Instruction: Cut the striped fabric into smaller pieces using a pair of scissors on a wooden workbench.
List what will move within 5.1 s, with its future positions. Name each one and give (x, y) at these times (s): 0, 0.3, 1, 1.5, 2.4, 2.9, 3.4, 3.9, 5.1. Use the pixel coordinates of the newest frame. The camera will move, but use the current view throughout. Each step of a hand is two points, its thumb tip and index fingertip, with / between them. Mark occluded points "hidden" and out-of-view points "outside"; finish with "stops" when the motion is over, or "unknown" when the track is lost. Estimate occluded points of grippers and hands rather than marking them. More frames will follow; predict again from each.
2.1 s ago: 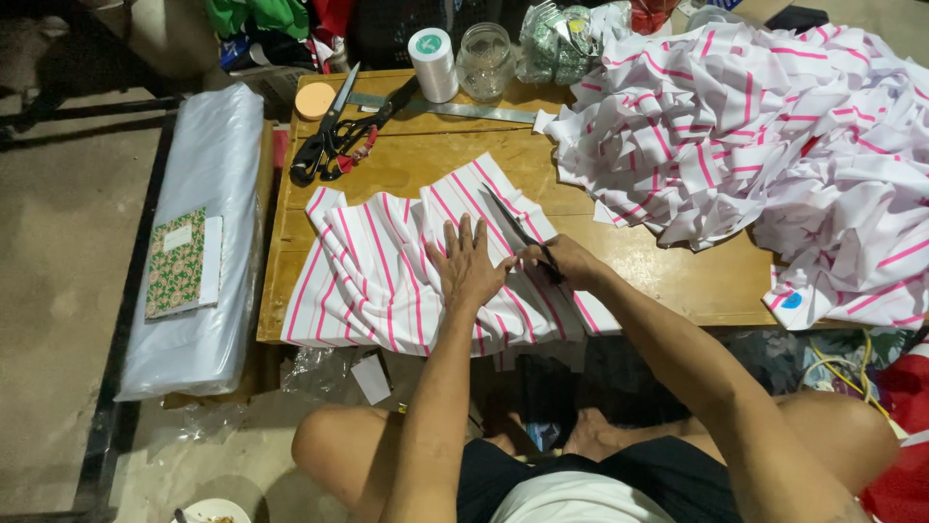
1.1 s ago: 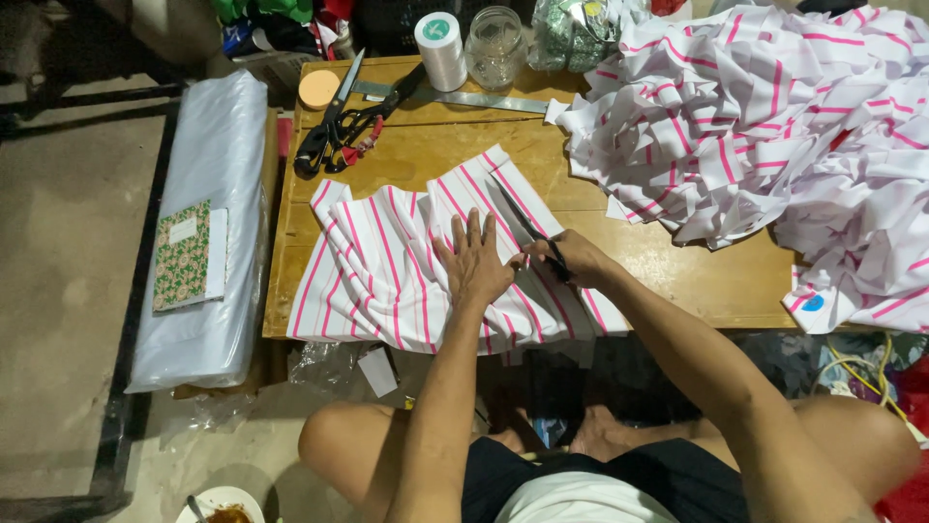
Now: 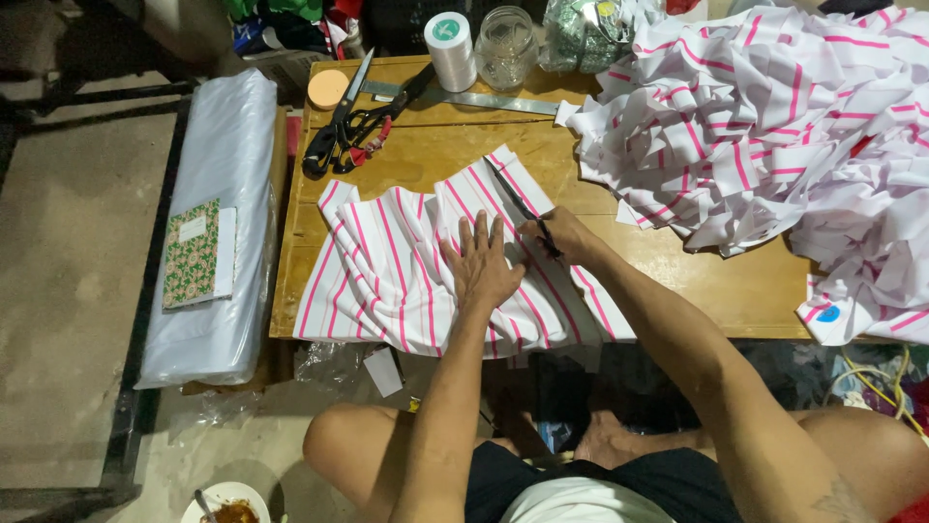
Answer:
black-handled tailor scissors: (533, 216) (527, 209) (594, 244) (618, 241) (618, 242) (612, 251) (615, 251) (569, 288) (585, 251)
white fabric piece with pink stripes: (431, 266) (431, 267) (426, 274) (422, 276) (420, 279) (420, 279) (422, 286) (428, 287) (426, 274)
narrow pink-striped fabric strip: (544, 211) (544, 211) (544, 211) (544, 211) (549, 246) (789, 66) hidden hidden hidden
left hand: (521, 269)/(499, 218) (524, 270)/(500, 219) (501, 247)/(471, 211) (477, 230)/(444, 204) (506, 221)/(505, 218) (680, 100)/(690, 36) (474, 252)/(451, 225) (502, 255)/(473, 217) (469, 213)/(425, 188)
right hand: (517, 226)/(532, 239) (510, 220)/(527, 233) (588, 269)/(607, 280) (612, 277)/(629, 277) (618, 287)/(625, 281) (602, 284)/(625, 296) (617, 295)/(627, 291) (580, 333)/(605, 313) (603, 297)/(609, 278)

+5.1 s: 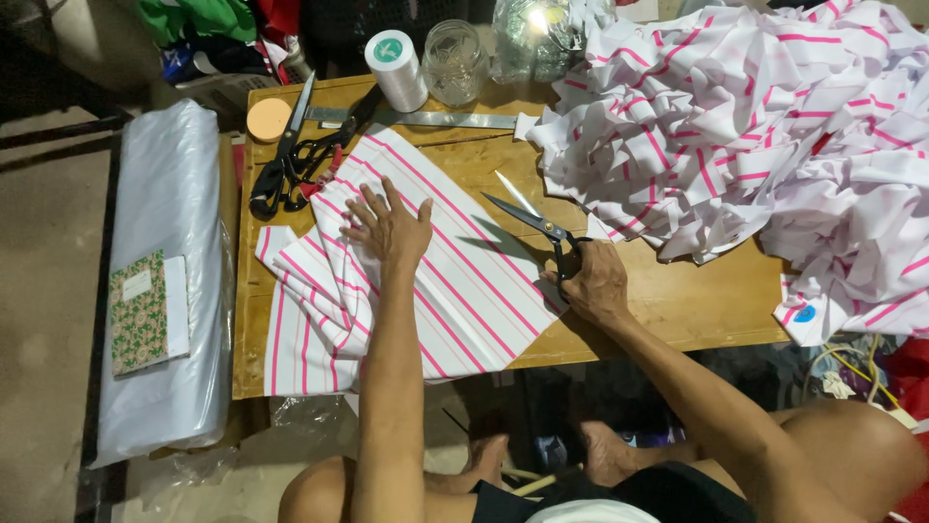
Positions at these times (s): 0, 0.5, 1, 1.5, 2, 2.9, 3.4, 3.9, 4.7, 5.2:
black-handled tailor scissors: (549, 228) (548, 236) (551, 222) (589, 236) (636, 390) (596, 351) (593, 349) (587, 345) (568, 323) (564, 320)
white fabric piece with pink stripes: (392, 269) (386, 274) (388, 264) (393, 268) (388, 257) (385, 254) (384, 252) (384, 248) (382, 254) (382, 256)
left hand: (429, 202)/(382, 181) (427, 210)/(394, 182) (431, 224)/(395, 193) (526, 297)/(487, 262) (518, 292)/(484, 260) (522, 291)/(487, 262) (522, 291)/(487, 261) (523, 289)/(486, 257) (529, 296)/(490, 260) (530, 298)/(491, 263)
right hand: (570, 272)/(574, 253) (574, 282)/(578, 260) (552, 262)/(576, 247) (567, 283)/(588, 281) (636, 411)/(666, 439) (591, 372)/(612, 388) (591, 378)/(618, 397) (584, 372)/(614, 391) (566, 353)/(588, 368) (561, 351)/(581, 365)

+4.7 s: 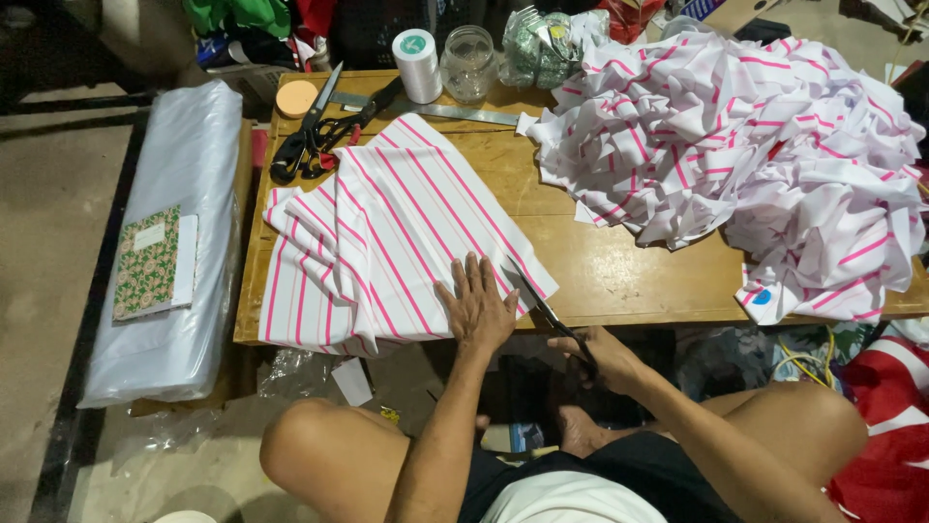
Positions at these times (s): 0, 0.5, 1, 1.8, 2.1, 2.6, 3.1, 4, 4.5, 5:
black-handled tailor scissors: (552, 317) (549, 314) (541, 304) (533, 291) (522, 275) (515, 266) (513, 262) (495, 245) (491, 236) (504, 256)
left hand: (518, 292)/(485, 259) (519, 294)/(487, 261) (519, 293)/(488, 260) (521, 297)/(490, 262) (517, 301)/(491, 262) (512, 308)/(491, 264) (504, 317)/(491, 264) (504, 319)/(488, 275) (507, 315)/(490, 293) (506, 319)/(486, 265)
right hand: (549, 343)/(568, 359) (544, 340)/(561, 356) (543, 325)/(557, 340) (523, 304)/(537, 320) (509, 289)/(526, 306) (504, 282)/(523, 301) (496, 281)/(515, 297) (483, 260)/(498, 270) (477, 247)/(493, 261) (489, 278)/(508, 288)

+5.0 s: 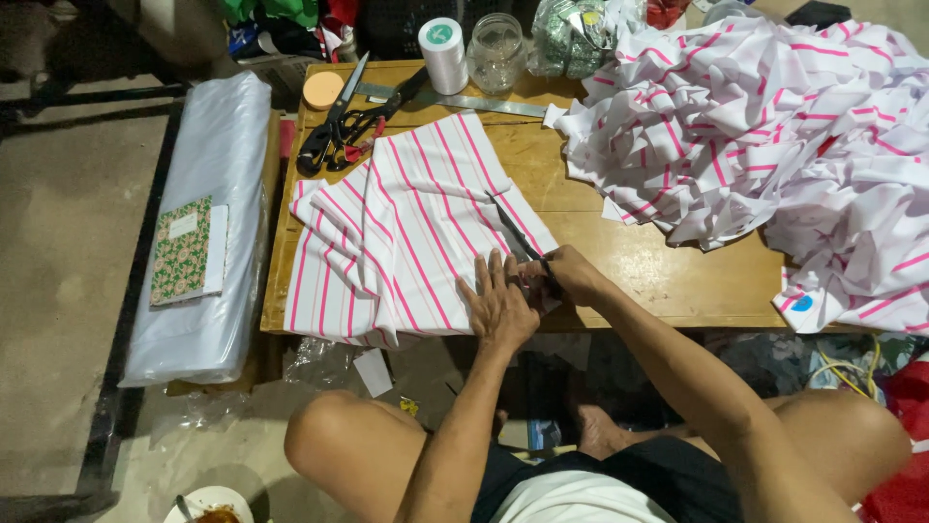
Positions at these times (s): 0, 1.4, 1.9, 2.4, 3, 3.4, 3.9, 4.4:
black-handled tailor scissors: (528, 248) (562, 285) (560, 278) (596, 310) (554, 281) (552, 278) (542, 261) (545, 266)
white fabric piece with pink stripes: (412, 235) (421, 254) stops
left hand: (528, 313)/(510, 257) (512, 269)/(477, 230) stops
right hand: (512, 271)/(531, 281) (551, 298)/(569, 320) (551, 295)/(570, 312) (586, 328)/(603, 347) (543, 294)/(561, 310) (539, 292)/(560, 311) (534, 273)/(549, 290) (536, 280)/(553, 296)

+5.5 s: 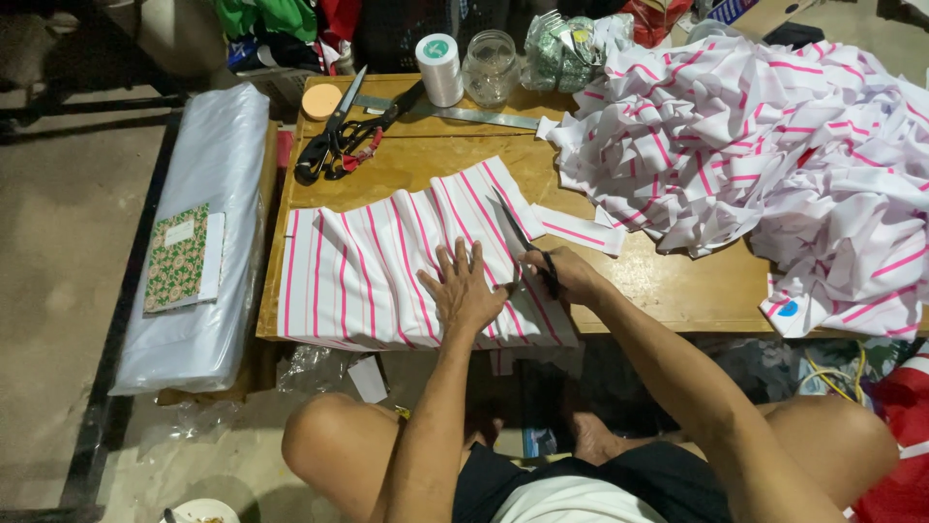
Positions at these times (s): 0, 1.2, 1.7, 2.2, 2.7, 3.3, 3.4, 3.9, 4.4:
black-handled tailor scissors: (527, 244) (520, 232) (518, 229) (514, 222) (508, 214) (548, 262) (537, 266) (511, 269) (511, 266)
left hand: (506, 291)/(476, 246) (510, 291)/(477, 247) (512, 291)/(477, 248) (513, 290)/(477, 248) (513, 290)/(477, 248) (470, 232)/(438, 204) (463, 223)/(431, 198) (488, 237)/(498, 243) (566, 371)/(581, 356)
right hand: (517, 258)/(533, 275) (513, 242)/(526, 255) (508, 241)/(521, 254) (505, 237)/(517, 250) (501, 225)/(514, 237) (560, 293)/(555, 292) (559, 307)/(553, 302) (530, 295)/(534, 283) (531, 300)/(539, 288)

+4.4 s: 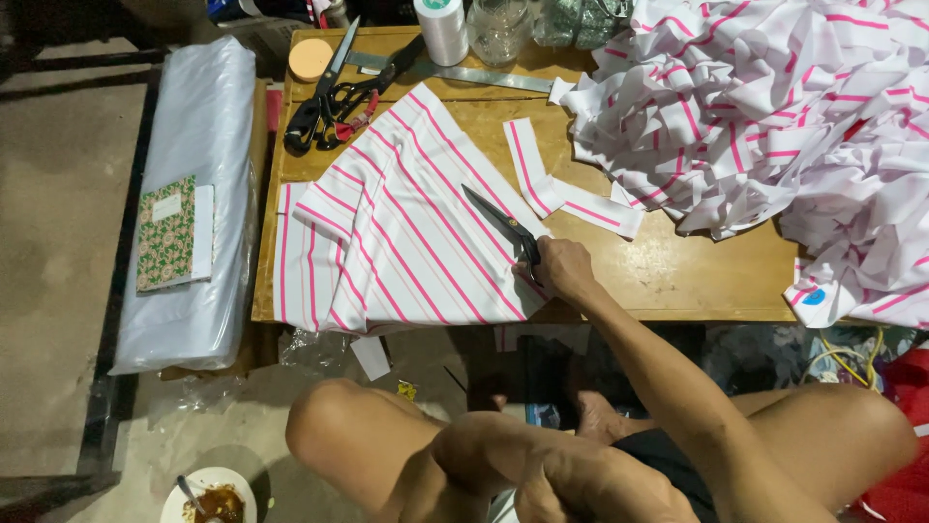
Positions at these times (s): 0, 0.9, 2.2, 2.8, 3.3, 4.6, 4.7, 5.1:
black-handled tailor scissors: (514, 231) (484, 209) (542, 214) (591, 213) (589, 202) (614, 305) stops
white fabric piece with pink stripes: (404, 225) (404, 225) (416, 216) (425, 217) stops
left hand: (568, 352)/(585, 334) (554, 205)/(550, 163) (431, 197)/(396, 167) (433, 183)/(398, 150) (545, 259)/(513, 227) (551, 261)/(520, 227) stops
right hand: (534, 266)/(543, 254) (524, 266)/(533, 252) (544, 255)/(566, 252) (576, 250)/(593, 257) (574, 240)/(587, 246) (611, 333)/(629, 349) stops

